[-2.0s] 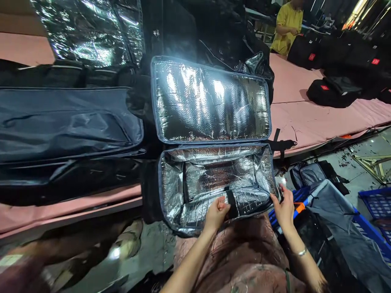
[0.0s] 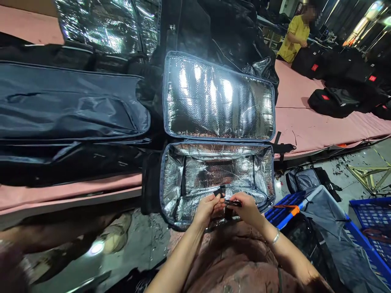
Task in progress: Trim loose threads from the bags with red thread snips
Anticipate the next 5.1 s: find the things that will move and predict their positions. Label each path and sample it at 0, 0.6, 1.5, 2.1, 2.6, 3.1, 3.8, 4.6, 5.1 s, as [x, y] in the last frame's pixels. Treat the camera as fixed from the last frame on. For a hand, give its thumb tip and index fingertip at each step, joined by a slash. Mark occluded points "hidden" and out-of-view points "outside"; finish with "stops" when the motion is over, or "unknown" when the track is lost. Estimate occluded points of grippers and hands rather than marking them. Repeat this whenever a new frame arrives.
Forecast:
black cooler bag with silver foil lining: [218, 143] [213, 142] [217, 147] [217, 164] [218, 162] [216, 162] [217, 161] stops
red thread snips: [234, 203] [241, 196] [277, 180] [256, 170] [247, 179] [253, 177] [249, 173] [240, 169] [238, 170]
right hand: [229, 204]/[229, 205] [242, 197]/[240, 196] [279, 185]/[276, 178] [250, 168]/[246, 174] [245, 177]/[245, 173] [249, 176]/[251, 172] [250, 176]/[248, 173] [242, 174]/[241, 175] [241, 174]/[241, 175]

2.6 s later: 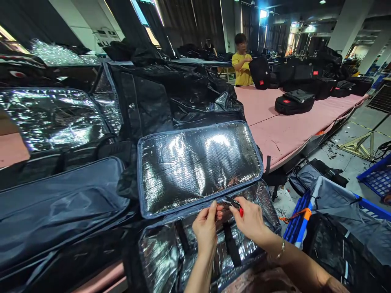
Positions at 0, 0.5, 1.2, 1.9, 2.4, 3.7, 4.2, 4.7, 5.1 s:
black cooler bag with silver foil lining: [203, 205] [202, 206] [202, 204] [204, 203] [204, 202] hidden hidden [227, 192] [216, 202]
red thread snips: [237, 208] [243, 203] [239, 200] [228, 201] [227, 202] hidden hidden [242, 188] [231, 205]
right hand: [233, 207]/[234, 202] [239, 203]/[240, 198] [240, 202]/[239, 200] [231, 205]/[232, 206] [230, 205]/[231, 206] unknown

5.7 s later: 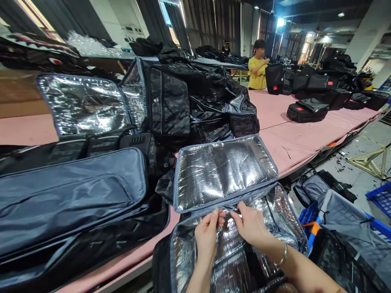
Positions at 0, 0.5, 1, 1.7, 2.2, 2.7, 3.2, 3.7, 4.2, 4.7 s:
black cooler bag with silver foil lining: [229, 205] [229, 203] [229, 203] [229, 201] [230, 200] [228, 200] [228, 199] [229, 196] stops
red thread snips: [235, 212] [239, 212] [234, 212] [216, 213] [217, 206] [216, 201] [224, 201] [224, 202] [208, 200] [237, 192]
left hand: [219, 210]/[222, 213] [219, 210]/[222, 212] [190, 216]/[199, 217] [194, 212]/[196, 209] [196, 212]/[199, 213] [197, 216]/[202, 215] [123, 244]/[152, 251] [207, 194]/[206, 196] [197, 194]/[197, 197] [213, 193]/[216, 189]
right hand: [235, 212]/[239, 214] [236, 212]/[239, 214] [229, 213]/[231, 211] [213, 214]/[217, 212] [214, 208]/[219, 210] [212, 203]/[216, 206] [218, 204]/[222, 205] [222, 203]/[226, 203] [210, 205]/[213, 202] [236, 195]/[240, 195]

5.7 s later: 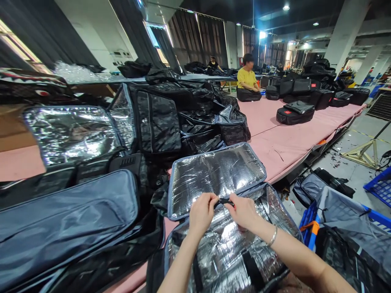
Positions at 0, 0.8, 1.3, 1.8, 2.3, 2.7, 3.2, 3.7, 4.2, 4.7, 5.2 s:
red thread snips: [227, 201] [240, 202] [244, 202] [237, 204] [245, 204] [243, 202] [238, 199] [231, 199] [241, 187] [237, 186] [234, 184]
left hand: [215, 198]/[216, 202] [219, 204]/[220, 206] [221, 207]/[226, 203] [220, 210]/[225, 205] [222, 208]/[225, 203] [228, 194]/[228, 198] [229, 196]/[228, 200] [221, 195]/[221, 198] [216, 199]/[220, 198] [214, 197]/[217, 202] [215, 192]/[218, 197]
right hand: [227, 204]/[231, 204] [235, 201]/[238, 200] [239, 202]/[242, 199] [234, 205]/[237, 203] [240, 202]/[242, 202] [239, 200]/[242, 201] [240, 202]/[241, 206] [232, 202]/[235, 205] [240, 191]/[238, 186] [236, 189]/[235, 191] [233, 188]/[234, 183]

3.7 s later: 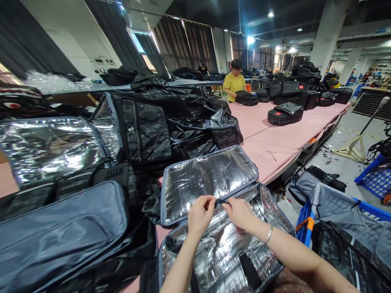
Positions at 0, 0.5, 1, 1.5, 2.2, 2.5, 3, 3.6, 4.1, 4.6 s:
red thread snips: [225, 202] [234, 189] [230, 189] [227, 186] [230, 185] [219, 192] [226, 187] [235, 185] [235, 182] [234, 190]
left hand: [213, 199]/[214, 201] [209, 203]/[214, 202] [206, 202]/[210, 206] [208, 197]/[211, 201] [209, 196]/[212, 200] [209, 197]/[212, 201] [208, 197]/[211, 201] [218, 202]/[218, 199] [224, 205]/[227, 203] [223, 204]/[226, 204]
right hand: [225, 204]/[229, 207] [233, 193]/[231, 189] [229, 192]/[228, 194] [226, 191]/[227, 185] [227, 191]/[229, 190] [221, 193]/[223, 190] [226, 192]/[225, 186] [234, 190]/[233, 189] [233, 187]/[231, 183] [235, 190]/[233, 191]

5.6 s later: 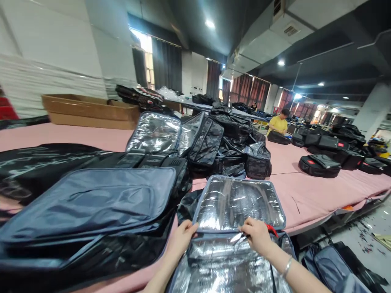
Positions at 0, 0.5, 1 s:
red thread snips: [242, 234] [287, 227] [295, 237]
right hand: [249, 233]/[241, 232] [286, 228]/[279, 225] [290, 234]/[288, 237]

